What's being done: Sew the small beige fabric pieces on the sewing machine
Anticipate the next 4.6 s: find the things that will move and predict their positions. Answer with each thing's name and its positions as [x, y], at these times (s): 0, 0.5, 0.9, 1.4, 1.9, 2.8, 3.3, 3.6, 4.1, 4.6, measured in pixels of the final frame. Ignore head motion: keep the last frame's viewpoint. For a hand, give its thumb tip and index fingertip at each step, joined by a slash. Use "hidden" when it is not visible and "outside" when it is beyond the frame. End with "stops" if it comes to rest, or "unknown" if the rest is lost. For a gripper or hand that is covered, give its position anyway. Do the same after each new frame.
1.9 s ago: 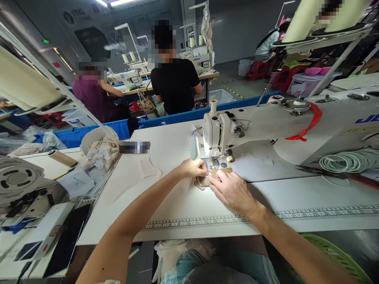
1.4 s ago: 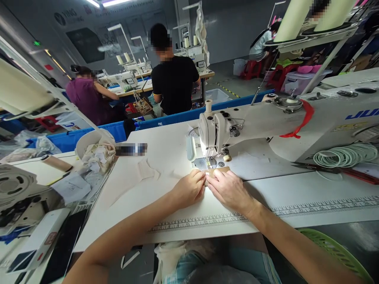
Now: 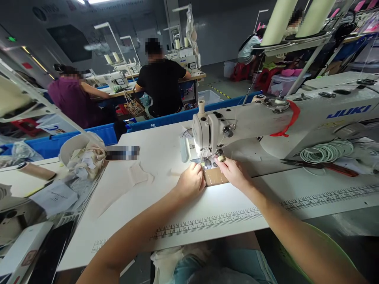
sheer beige fabric piece: [179, 178] [176, 177] [186, 188] [179, 211] [139, 227] [143, 221] [143, 221] [143, 221] [178, 203] [180, 200]
sheer beige fabric piece: [123, 182] [123, 182] [123, 182] [123, 182] [123, 182] [138, 183] [95, 182] [151, 215] [181, 192] [186, 192]
small translucent fabric strip: [210, 164] [207, 165] [198, 175] [195, 185] [195, 187] [195, 187] [195, 188] [196, 187] [198, 177] [203, 175]
left hand: [203, 177]/[202, 179] [199, 171]/[201, 171] [186, 170]/[185, 177] [174, 188]/[175, 194] [152, 185]/[149, 181] [125, 176]/[129, 173] [22, 166]/[23, 176] [163, 191]/[162, 197] [191, 174]/[191, 178] [198, 174]/[196, 176]
right hand: [215, 158]/[221, 170] [219, 159]/[220, 168] [204, 179]/[205, 180] [195, 179]/[199, 181] [203, 176]/[205, 181] [208, 178]/[205, 178] [206, 202]/[201, 193] [205, 202]/[201, 192] [203, 186]/[204, 180] [207, 183]/[208, 182]

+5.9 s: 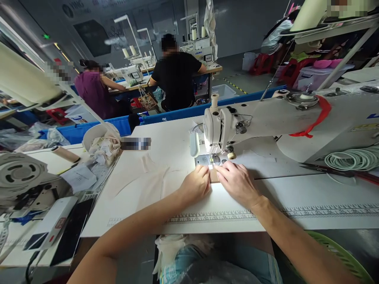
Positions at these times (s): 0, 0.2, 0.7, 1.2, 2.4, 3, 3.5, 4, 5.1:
sheer beige fabric piece: [175, 183] [174, 181] [175, 179] [175, 178] [191, 192] [212, 247] [185, 242] hidden hidden
sheer beige fabric piece: [155, 186] [155, 184] [155, 184] [155, 183] [173, 203] [141, 272] [168, 251] hidden hidden
sheer beige fabric piece: [130, 172] [130, 172] [130, 172] [130, 172] [130, 172] [130, 172] [130, 172] [130, 172] [143, 175]
small translucent fabric strip: [212, 166] [215, 164] [215, 163] [216, 162] [203, 170] hidden hidden hidden hidden
small translucent fabric strip: hidden hidden hidden hidden hidden hidden hidden [243, 166] [206, 173]
left hand: [208, 179]/[211, 178] [210, 175]/[211, 174] [211, 174]/[211, 174] [211, 172]/[212, 172] [193, 169]/[190, 174] [155, 258]/[148, 263] [168, 247]/[161, 245] unknown
right hand: [219, 171]/[214, 168] [224, 168]/[219, 165] [224, 165]/[219, 164] [224, 156]/[225, 165] [191, 233]/[191, 197] [221, 237]/[220, 240] [248, 225]/[239, 224] [251, 162]/[252, 164] [216, 171]/[211, 170]

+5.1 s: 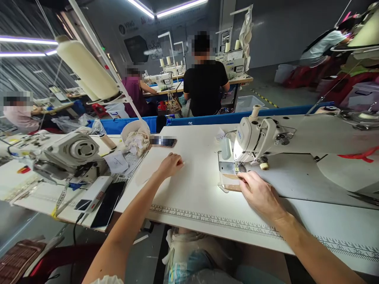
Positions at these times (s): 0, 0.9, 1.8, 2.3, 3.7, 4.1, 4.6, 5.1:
sheer beige fabric piece: [168, 170] [199, 185] [213, 183] [211, 183] [204, 181] [202, 180] [202, 179] [212, 187]
small translucent fabric strip: [231, 180] [230, 184] [236, 180] [236, 180] [240, 172] [244, 171] [243, 170] [232, 176]
left hand: [182, 163]/[179, 166] [222, 179]/[215, 182] [234, 179]/[229, 180] [233, 178]/[230, 180] [236, 181]/[235, 181] [236, 180]/[237, 180] [234, 176]/[235, 177] [221, 168]/[220, 173]
right hand: [242, 179]/[236, 177] [239, 191]/[237, 187] [246, 188]/[240, 184] [242, 188]/[237, 182] [250, 181]/[245, 176] [253, 165]/[255, 176] [253, 165]/[253, 176] [240, 181]/[240, 184]

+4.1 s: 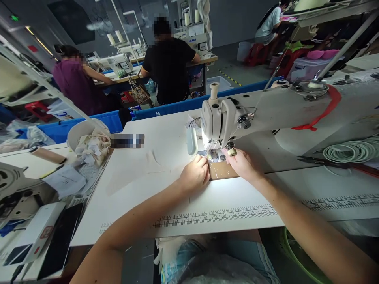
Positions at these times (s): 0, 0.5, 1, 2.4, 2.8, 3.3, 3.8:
sheer beige fabric piece: [175, 180] [174, 178] [185, 187] [170, 207] [170, 207] [184, 198] [184, 194]
sheer beige fabric piece: [133, 170] [133, 170] [133, 170] [139, 180] [159, 197] [160, 173] [164, 173]
small translucent fabric strip: [216, 158] [216, 157] [205, 166] [207, 176] [206, 174] [208, 168] [210, 166]
left hand: [210, 169]/[211, 168] [207, 166]/[210, 165] [194, 160]/[194, 166] [140, 156]/[142, 159] [169, 176]/[167, 184] [205, 167]/[203, 169] [203, 165]/[202, 167]
right hand: [223, 150]/[226, 160] [223, 151]/[225, 160] [214, 169]/[214, 172] [228, 179]/[218, 175] [215, 181]/[213, 176] [212, 175]/[212, 175] [220, 173]/[216, 173]

